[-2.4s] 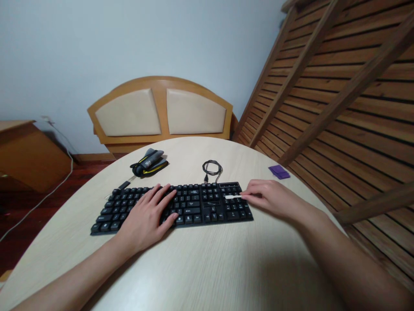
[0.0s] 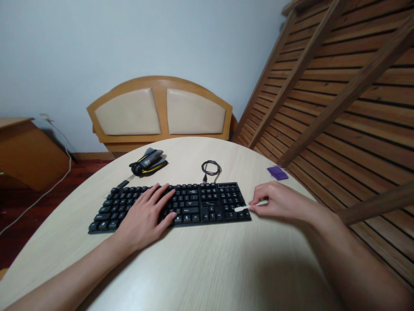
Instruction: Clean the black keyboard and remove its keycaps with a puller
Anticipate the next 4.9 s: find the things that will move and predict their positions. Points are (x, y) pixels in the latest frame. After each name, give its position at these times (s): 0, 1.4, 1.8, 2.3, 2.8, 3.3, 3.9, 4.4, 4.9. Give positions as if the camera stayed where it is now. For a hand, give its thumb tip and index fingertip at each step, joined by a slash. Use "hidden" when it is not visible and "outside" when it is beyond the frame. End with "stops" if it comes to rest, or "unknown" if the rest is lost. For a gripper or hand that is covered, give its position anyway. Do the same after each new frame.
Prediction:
white toothbrush: (251, 206) (237, 209) (254, 206) (254, 202) (247, 185) (243, 183) (239, 185) (242, 190) (243, 191)
left hand: (175, 212)/(175, 191) (175, 212)/(175, 191) (175, 213)/(175, 191) (175, 213)/(175, 191) (179, 221)/(178, 192) stops
right hand: (255, 206)/(253, 212) (237, 210)/(238, 215) (253, 209)/(258, 212) (253, 202)/(258, 207) (254, 188)/(243, 185) (250, 190)/(239, 182) (244, 190)/(236, 184) (242, 191)/(234, 192) (245, 193)/(236, 193)

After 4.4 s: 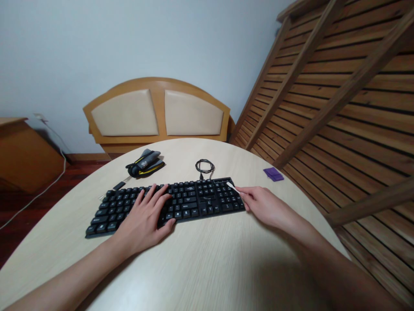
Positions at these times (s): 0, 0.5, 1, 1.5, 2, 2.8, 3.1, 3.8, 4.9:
white toothbrush: (237, 191) (239, 192) (238, 190) (239, 195) (243, 206) (234, 191) (234, 188) (232, 189) (239, 208)
right hand: (238, 192)/(230, 193) (240, 194)/(231, 194) (242, 192)/(233, 190) (245, 199)/(234, 197) (252, 212)/(238, 214) (239, 193)/(227, 185) (235, 189)/(227, 183) (235, 191)/(228, 185) (240, 209)/(234, 205)

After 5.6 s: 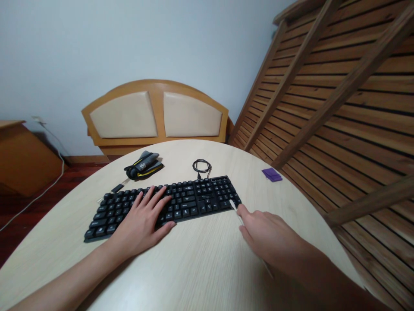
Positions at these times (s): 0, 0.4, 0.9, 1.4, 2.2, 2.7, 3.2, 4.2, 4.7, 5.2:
white toothbrush: (240, 218) (236, 207) (231, 192) (232, 194) (229, 186) (225, 188) (226, 193) (230, 209) (226, 199) (219, 192)
right hand: (249, 225)/(242, 217) (239, 213)/(236, 206) (235, 198)/(229, 190) (235, 196)/(229, 193) (237, 194)/(229, 185) (236, 197)/(226, 187) (238, 203)/(227, 192) (243, 225)/(233, 213) (235, 214)/(227, 201) (225, 204)/(218, 192)

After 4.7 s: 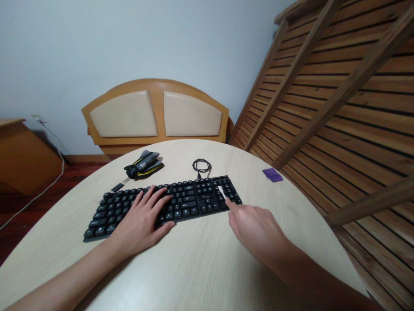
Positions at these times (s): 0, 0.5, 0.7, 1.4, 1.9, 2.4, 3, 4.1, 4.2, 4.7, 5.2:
white toothbrush: (226, 199) (219, 193) (220, 198) (221, 203) (221, 203) (225, 215) (226, 195) (225, 192) (226, 193) (227, 195) (225, 201)
right hand: (235, 214)/(227, 201) (225, 204)/(218, 192) (224, 205)/(217, 193) (226, 211)/(220, 198) (231, 219)/(223, 204) (234, 236)/(226, 217) (228, 199)/(221, 190) (231, 196)/(226, 196) (231, 196)/(227, 199) (236, 202)/(231, 206) (233, 208)/(228, 208)

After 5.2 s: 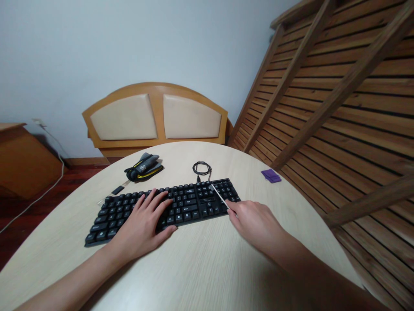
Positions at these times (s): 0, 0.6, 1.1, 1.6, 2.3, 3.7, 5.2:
white toothbrush: (224, 202) (228, 219) (231, 223) (218, 198) (214, 195) (217, 209) (207, 193)
right hand: (233, 209)/(228, 209) (241, 235)/(234, 228) (246, 243)/(236, 233) (226, 206)/(221, 200) (220, 203)/(216, 193) (227, 229)/(216, 213) (215, 204)/(208, 193)

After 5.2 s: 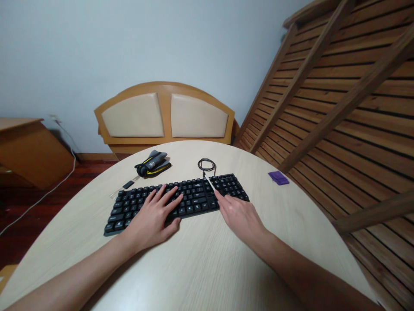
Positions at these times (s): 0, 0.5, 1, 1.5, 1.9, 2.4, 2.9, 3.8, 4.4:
white toothbrush: (215, 191) (216, 199) (222, 216) (225, 220) (218, 206) (215, 190) (215, 193) (210, 192) (212, 195)
right hand: (223, 202)/(216, 192) (227, 217)/(217, 203) (234, 241)/(221, 226) (234, 248)/(223, 232) (233, 230)/(221, 213) (230, 207)/(218, 191) (227, 212)/(217, 197) (226, 209)/(212, 195) (219, 206)/(212, 195)

